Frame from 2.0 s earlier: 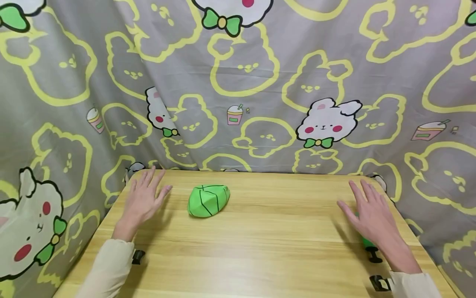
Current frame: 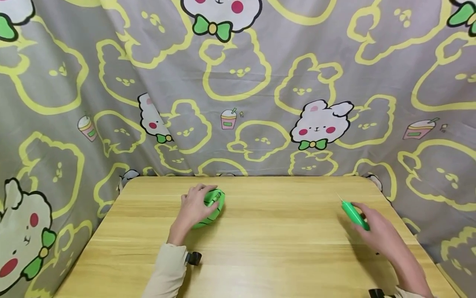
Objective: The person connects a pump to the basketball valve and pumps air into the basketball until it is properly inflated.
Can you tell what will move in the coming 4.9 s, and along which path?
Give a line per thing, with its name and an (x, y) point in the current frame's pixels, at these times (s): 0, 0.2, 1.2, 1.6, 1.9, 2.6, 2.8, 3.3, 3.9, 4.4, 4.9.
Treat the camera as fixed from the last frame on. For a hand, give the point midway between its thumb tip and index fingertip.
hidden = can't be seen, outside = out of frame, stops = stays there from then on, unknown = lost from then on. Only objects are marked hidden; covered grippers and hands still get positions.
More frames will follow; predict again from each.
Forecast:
small green basketball: (208, 206) (208, 207) (227, 233) (225, 235) (224, 241) (224, 238) (224, 238) (222, 239) stops
green hand pump with black plunger: (360, 221) (355, 214) (326, 206) (304, 213) (291, 214) (279, 219) (278, 219) (275, 219) (272, 217) (268, 216) (264, 215)
left hand: (217, 196) (217, 198) (240, 223) (238, 221) (238, 230) (239, 226) stops
right hand: (354, 215) (349, 207) (321, 201) (299, 211) (288, 215) (278, 222) (276, 223) (274, 224) (271, 221) (267, 221) (263, 220)

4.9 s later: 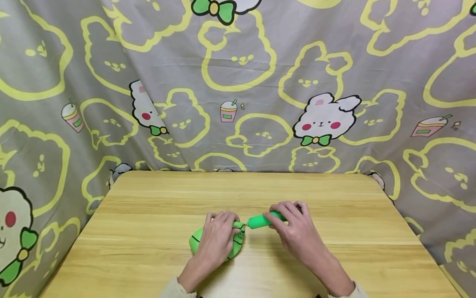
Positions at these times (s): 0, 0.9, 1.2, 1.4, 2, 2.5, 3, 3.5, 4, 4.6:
small green basketball: (218, 240) (218, 243) (218, 243) (217, 243) (212, 238) (190, 220) (191, 215) (199, 217) (198, 219) (190, 218)
green hand pump with black plunger: (272, 219) (270, 220) (269, 221) (267, 222) (264, 221) (246, 215) (248, 215) (250, 217) (248, 218) (239, 211)
left hand: (241, 228) (241, 231) (241, 232) (241, 232) (235, 225) (213, 210) (234, 217) (260, 220) (260, 222) (251, 214)
right hand: (266, 221) (264, 223) (261, 224) (260, 225) (257, 224) (258, 220) (263, 224) (267, 225) (265, 227) (284, 223)

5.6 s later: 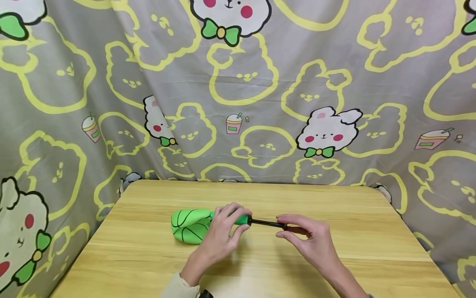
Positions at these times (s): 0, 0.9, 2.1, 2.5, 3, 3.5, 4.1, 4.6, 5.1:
right hand: (279, 229) (260, 230) (292, 225) (286, 226) (271, 228) (262, 231) (274, 228) (290, 225) (293, 225)

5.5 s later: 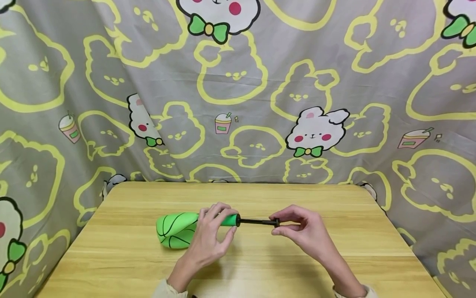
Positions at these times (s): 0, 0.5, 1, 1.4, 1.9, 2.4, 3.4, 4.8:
green hand pump with black plunger: (228, 219) (232, 223) (235, 227) (232, 224) (227, 219) (230, 221) (236, 228) (227, 221)
left hand: (238, 223) (242, 226) (244, 232) (241, 228) (235, 223) (240, 224) (246, 232) (235, 225)
right hand: (275, 226) (259, 228) (252, 233) (261, 230) (280, 227) (281, 227) (255, 233) (280, 227)

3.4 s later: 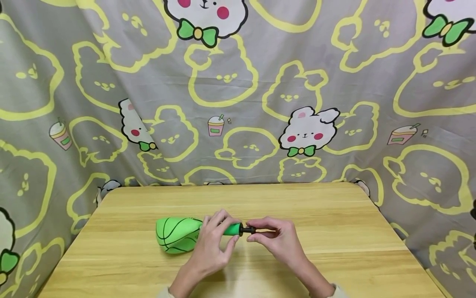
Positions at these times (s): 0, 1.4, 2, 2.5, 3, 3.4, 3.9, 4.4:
green hand pump with black plunger: (231, 229) (221, 222) (222, 222) (226, 227) (230, 230) (228, 229) (223, 225) (225, 227)
left hand: (240, 232) (230, 226) (231, 227) (235, 231) (239, 234) (236, 233) (232, 229) (234, 230)
right hand: (249, 233) (273, 226) (267, 227) (253, 231) (245, 235) (253, 235) (273, 231) (272, 232)

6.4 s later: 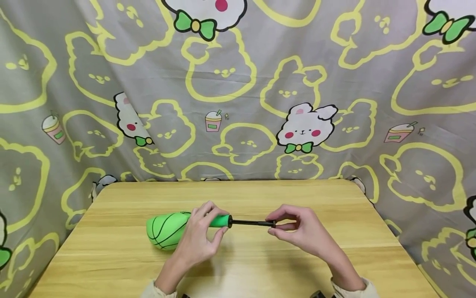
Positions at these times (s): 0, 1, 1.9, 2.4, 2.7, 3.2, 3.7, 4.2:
green hand pump with black plunger: (220, 221) (226, 224) (226, 225) (221, 220) (221, 219) (225, 222) (228, 225) (230, 228)
left hand: (228, 224) (234, 228) (235, 230) (228, 224) (229, 222) (234, 226) (238, 229) (239, 231)
right hand: (269, 228) (257, 229) (248, 232) (266, 226) (274, 224) (272, 224) (253, 229) (245, 232)

